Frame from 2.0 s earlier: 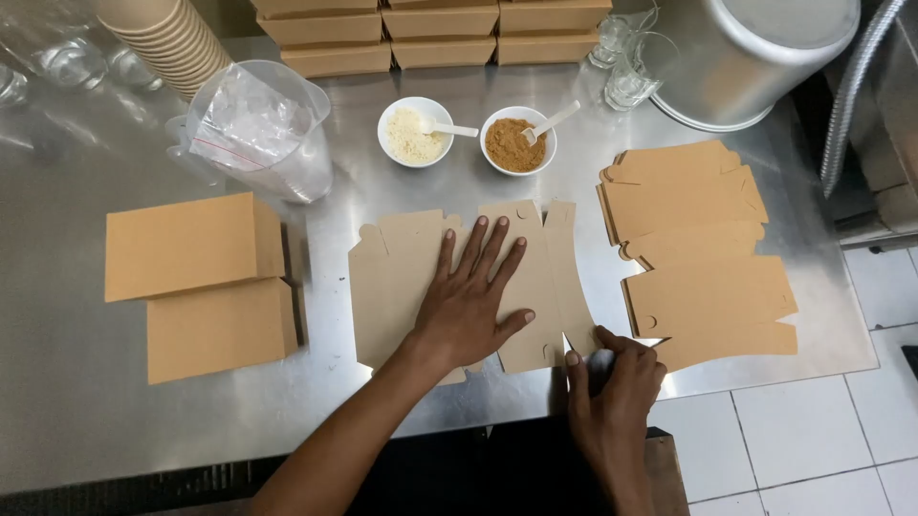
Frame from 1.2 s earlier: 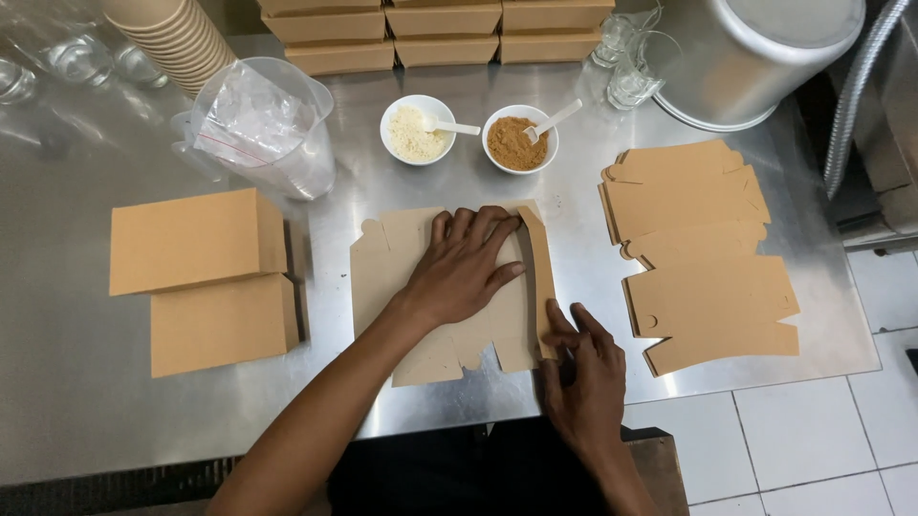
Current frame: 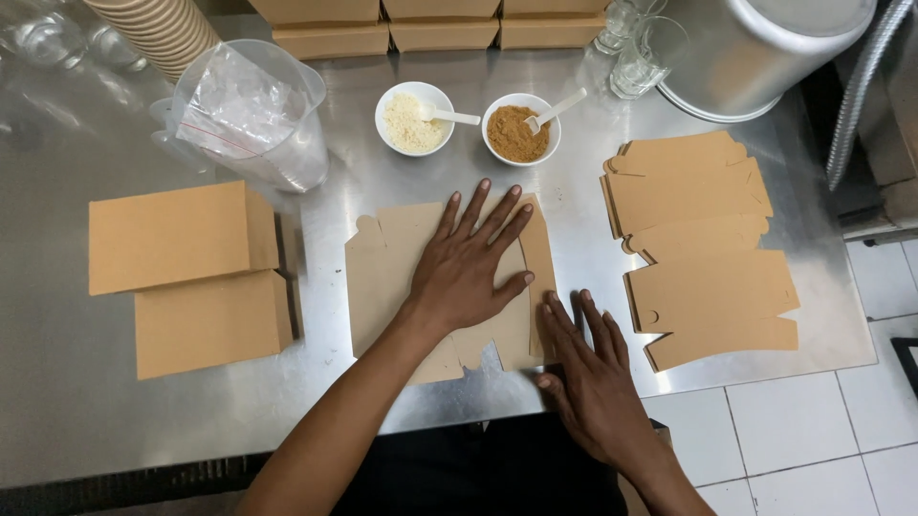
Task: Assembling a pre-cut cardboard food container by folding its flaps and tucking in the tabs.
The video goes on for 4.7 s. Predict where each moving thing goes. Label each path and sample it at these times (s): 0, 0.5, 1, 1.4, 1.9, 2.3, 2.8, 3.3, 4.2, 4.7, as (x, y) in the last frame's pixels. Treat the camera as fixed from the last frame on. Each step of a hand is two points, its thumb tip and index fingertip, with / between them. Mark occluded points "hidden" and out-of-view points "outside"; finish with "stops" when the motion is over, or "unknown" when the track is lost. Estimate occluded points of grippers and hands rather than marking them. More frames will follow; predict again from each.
left hand: (533, 274)/(530, 204) (534, 275)/(531, 209) (533, 276)/(531, 205) (535, 274)/(529, 206) (532, 275)/(529, 204) (478, 290)/(470, 218) (478, 332)/(465, 262) (487, 331)/(477, 260) (450, 289)/(442, 239) (457, 295)/(445, 251)
right hand: (538, 378)/(543, 307) (527, 319)/(535, 258) (518, 287)/(528, 229) (525, 341)/(536, 278) (535, 396)/(544, 330) (566, 362)/(576, 317) (563, 321)/(572, 311) (552, 339)/(553, 314) (447, 378)/(444, 350) (495, 322)/(513, 323)

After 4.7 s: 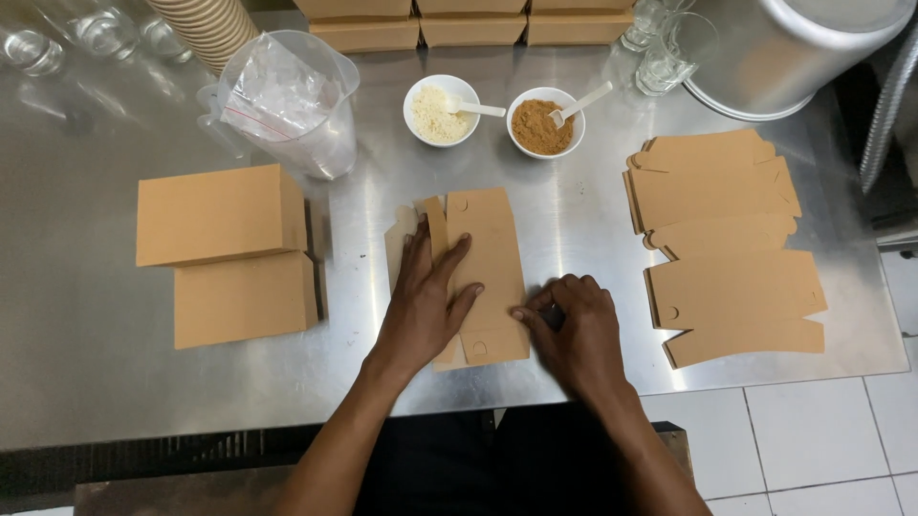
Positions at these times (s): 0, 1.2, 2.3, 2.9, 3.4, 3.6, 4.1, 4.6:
left hand: (477, 284)/(466, 241) (478, 281)/(464, 238) (472, 283)/(461, 237) (473, 277)/(461, 236) (472, 277)/(462, 237) (471, 287)/(461, 237) (480, 322)/(461, 239) (514, 273)/(454, 188)
right hand: (513, 312)/(531, 314) (502, 205)/(518, 210) (511, 231)/(514, 231) (522, 314)/(526, 314) (523, 347)/(515, 310) (525, 334)/(518, 287) (507, 257)/(510, 216) (555, 245)/(537, 227)

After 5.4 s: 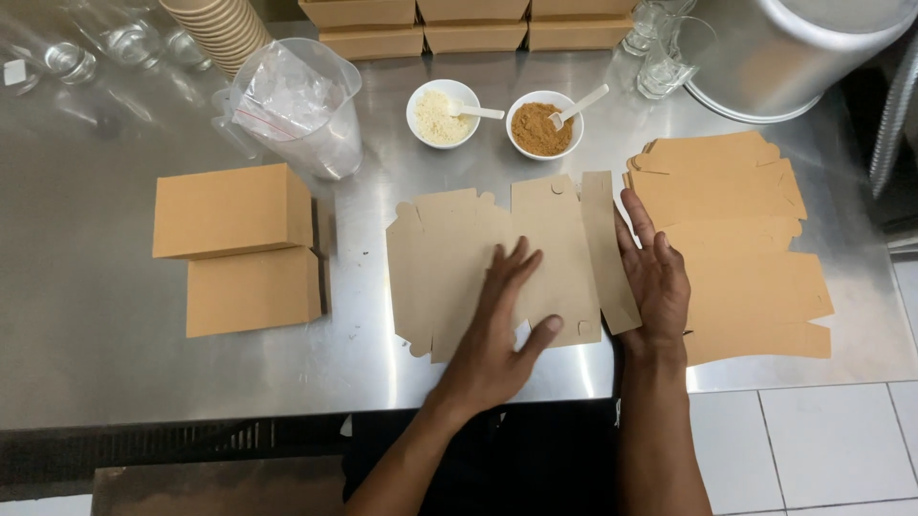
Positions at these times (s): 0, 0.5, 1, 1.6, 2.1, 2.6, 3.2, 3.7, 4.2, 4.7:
pre-cut cardboard food box blank: (506, 268) (494, 273) (487, 272) (493, 271) (510, 271) (522, 272) stops
left hand: (559, 322)/(542, 253) (407, 300)/(374, 278) (380, 297)/(372, 280) (384, 300)/(378, 272) (458, 321)/(448, 271) (542, 329)/(519, 269) (561, 330)/(529, 273) (528, 399)/(493, 323) (522, 376)/(480, 298) (519, 316)/(476, 254)
right hand: (662, 239)/(629, 193) (603, 263)/(597, 214) (586, 255)/(612, 201) (473, 298)/(478, 241) (473, 300)/(477, 243) (514, 285)/(503, 252) (531, 246)/(535, 220) (540, 242)/(555, 198) (533, 252)/(522, 212) (531, 251)/(519, 219)

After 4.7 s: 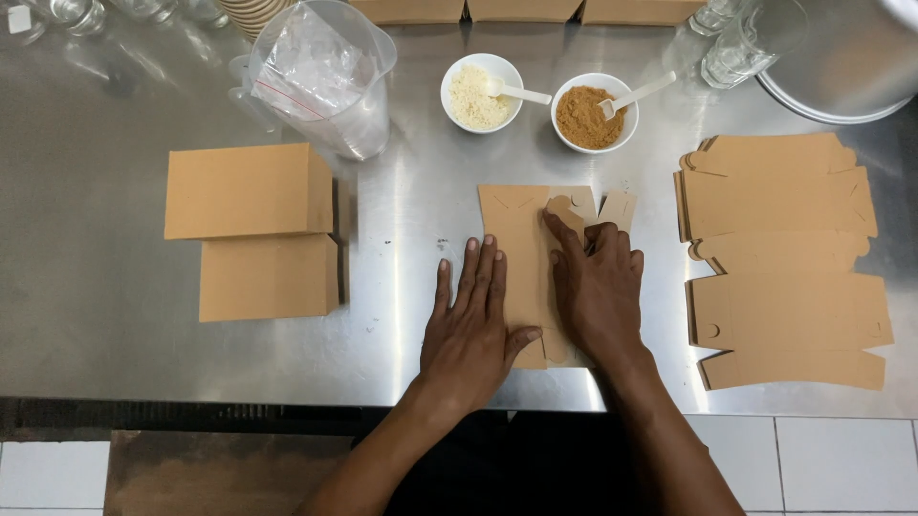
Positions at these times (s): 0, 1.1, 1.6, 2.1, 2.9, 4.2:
pre-cut cardboard food box blank: (549, 275) (551, 277) (583, 278) (557, 284) (516, 286) (526, 286)
left hand: (544, 326)/(502, 255) (519, 394)/(491, 316) (434, 323)/(438, 354) (452, 313)/(451, 308) (409, 303)/(377, 244) (480, 357)/(452, 296)
right hand: (560, 254)/(550, 219) (563, 253)/(559, 210) (628, 256)/(658, 198) (588, 261)/(630, 185) (436, 318)/(443, 254) (443, 330)/(435, 265)

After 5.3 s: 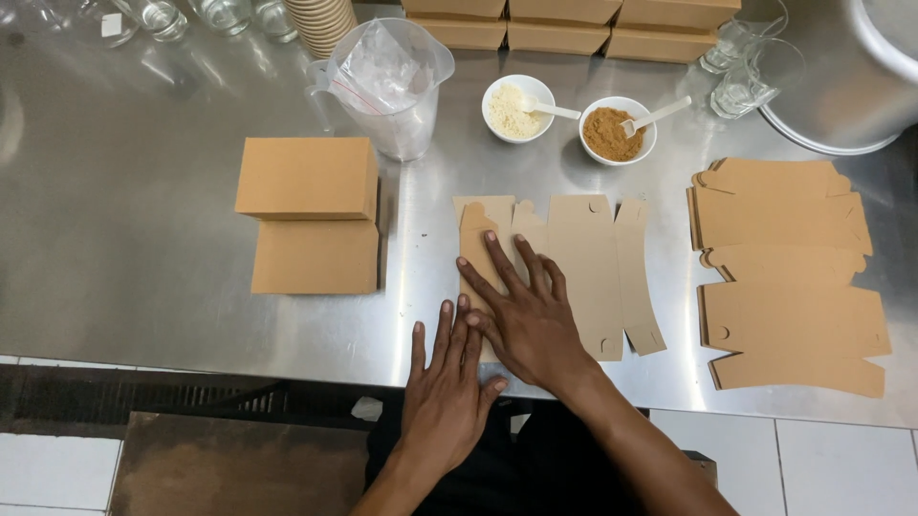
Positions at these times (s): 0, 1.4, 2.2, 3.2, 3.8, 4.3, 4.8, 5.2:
left hand: (508, 378)/(480, 316) (446, 319)/(456, 278) (453, 313)/(458, 274) (641, 269)/(633, 208) (643, 267)/(637, 216) (641, 269)/(640, 213) (634, 272)/(638, 253) (633, 275)/(641, 263)
right hand: (468, 316)/(460, 262) (631, 301)/(631, 276) (637, 295)/(639, 273) (672, 257)/(691, 218) (666, 233)/(664, 225) (648, 257)/(651, 254) (655, 258)/(653, 258) (661, 238)/(654, 225)

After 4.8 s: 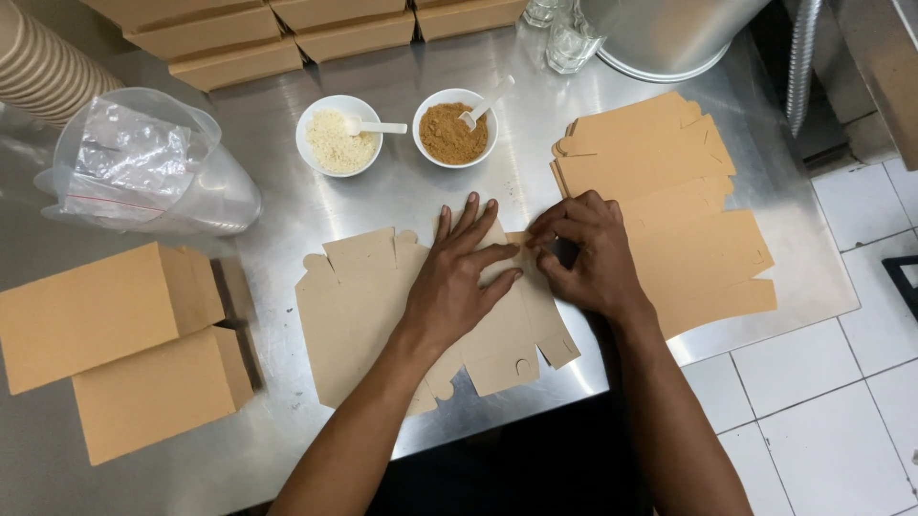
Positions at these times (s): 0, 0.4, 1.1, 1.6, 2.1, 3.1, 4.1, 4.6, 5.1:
left hand: (520, 273)/(519, 249) (519, 276)/(524, 260) (518, 274)/(524, 260) (519, 274)/(523, 260) (520, 275)/(524, 259) (484, 252)/(486, 233) (459, 251)/(441, 220) (456, 261)/(454, 253) (458, 279)/(457, 267)
right hand: (534, 252)/(534, 251) (536, 229)/(524, 217) (549, 239)/(528, 246) (558, 235)/(541, 241) (542, 247)/(516, 241) (553, 235)/(538, 241) (520, 248)/(526, 244) (522, 251)/(517, 219) (521, 253)/(512, 222)

